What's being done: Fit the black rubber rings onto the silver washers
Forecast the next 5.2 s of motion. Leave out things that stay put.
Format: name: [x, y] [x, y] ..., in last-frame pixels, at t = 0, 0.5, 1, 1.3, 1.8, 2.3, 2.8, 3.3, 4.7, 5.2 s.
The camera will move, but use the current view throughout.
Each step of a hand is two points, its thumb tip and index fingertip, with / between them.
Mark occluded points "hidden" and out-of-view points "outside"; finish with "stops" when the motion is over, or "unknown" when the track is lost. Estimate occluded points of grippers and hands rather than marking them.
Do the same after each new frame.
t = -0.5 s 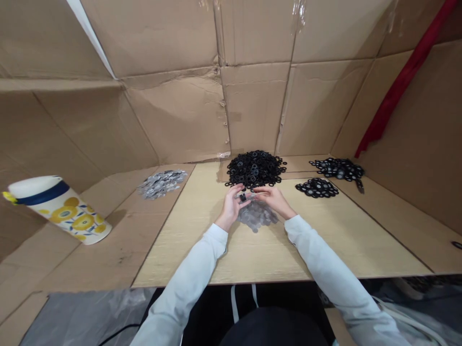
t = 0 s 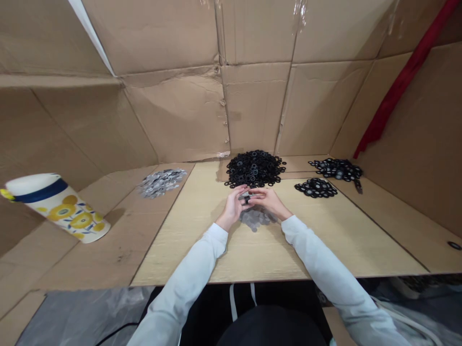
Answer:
black rubber ring: [246, 199] [253, 196] [245, 194] [248, 193] [254, 195] [254, 195] stops
left hand: [244, 190]/[247, 186] [253, 194]/[251, 194] [244, 194]/[245, 194] [247, 194]/[247, 193] [253, 195]/[252, 194] [256, 194]/[255, 196] [258, 194]/[253, 197] [253, 195]/[255, 195] [254, 190]/[251, 201] [256, 193]/[255, 203]
right hand: [249, 202]/[248, 192] [253, 199]/[250, 191] [255, 192]/[252, 189] [254, 193]/[254, 187] [253, 194]/[256, 194] [254, 195]/[257, 187] [254, 193]/[259, 186] [253, 198]/[257, 189] [253, 192]/[255, 187] [252, 199]/[252, 190]

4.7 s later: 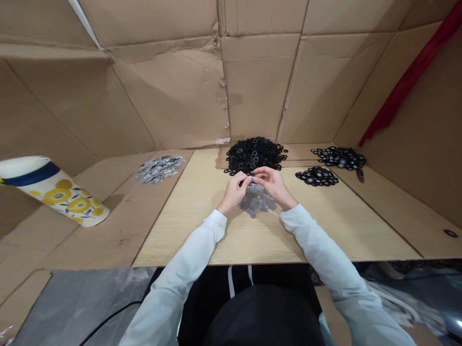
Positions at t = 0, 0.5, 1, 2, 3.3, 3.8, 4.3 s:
left hand: [252, 177]/[249, 188] [255, 180]/[253, 191] [255, 179]/[252, 189] [252, 178]/[253, 189] [250, 177]/[249, 188] [254, 180]/[252, 190] [255, 187]/[253, 191]
right hand: [251, 179]/[253, 174] [251, 186]/[251, 177] [251, 184]/[253, 178] [254, 181]/[258, 173] [256, 178]/[257, 175] [254, 185]/[256, 179] [252, 190]/[254, 180]

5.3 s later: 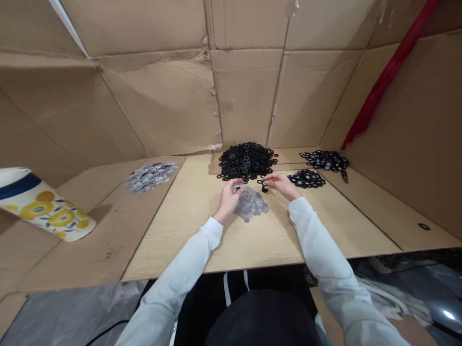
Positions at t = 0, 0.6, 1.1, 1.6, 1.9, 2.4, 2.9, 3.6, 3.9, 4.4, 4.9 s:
black rubber ring: [264, 188] [248, 187] [244, 183] [247, 185] [247, 185] [247, 187] [265, 189] [265, 188] [265, 188] [265, 187] hidden
silver washer: [264, 188] [248, 187] [245, 184] [248, 185] [248, 185] [247, 187] [265, 189] [265, 188] [265, 188] [265, 187] hidden
black rubber ring: hidden hidden hidden hidden hidden hidden [235, 184] [241, 192] [246, 189] [243, 187] [242, 189]
left hand: [246, 189]/[244, 182] [247, 188]/[250, 186] [241, 180]/[244, 180] [245, 185]/[245, 182] [245, 186]/[246, 184] [244, 188]/[247, 186] [241, 188]/[242, 179] [242, 191]/[241, 183] [248, 191]/[246, 193] [242, 188]/[243, 190] [242, 189]/[243, 191]
right hand: [263, 184]/[262, 181] [249, 187]/[249, 186] [249, 185]/[248, 187] [246, 185]/[248, 185] [246, 185]/[247, 188] [251, 188]/[252, 187] [264, 184]/[265, 184] [243, 198]/[239, 188] [245, 195]/[242, 189] [247, 201]/[244, 198] [249, 193]/[247, 190]

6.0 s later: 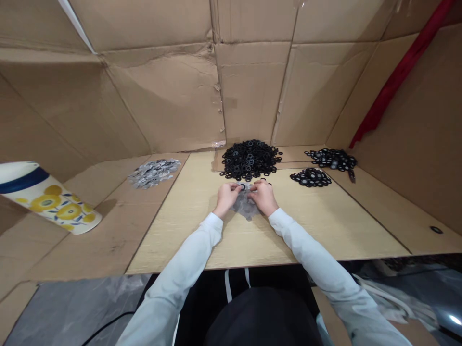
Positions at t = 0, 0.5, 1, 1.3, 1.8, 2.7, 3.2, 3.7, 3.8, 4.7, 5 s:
left hand: [242, 187]/[243, 189] [241, 187]/[242, 189] [246, 187]/[248, 189] [248, 185]/[249, 188] stops
right hand: [249, 194]/[248, 192] [246, 190]/[247, 191] [249, 186]/[249, 186] [249, 185]/[249, 184] [249, 187]/[251, 180] [252, 189]/[255, 180] [250, 183]/[254, 179] [251, 184]/[257, 178] [250, 184]/[257, 178] [250, 183]/[261, 178] [253, 188]/[259, 181]

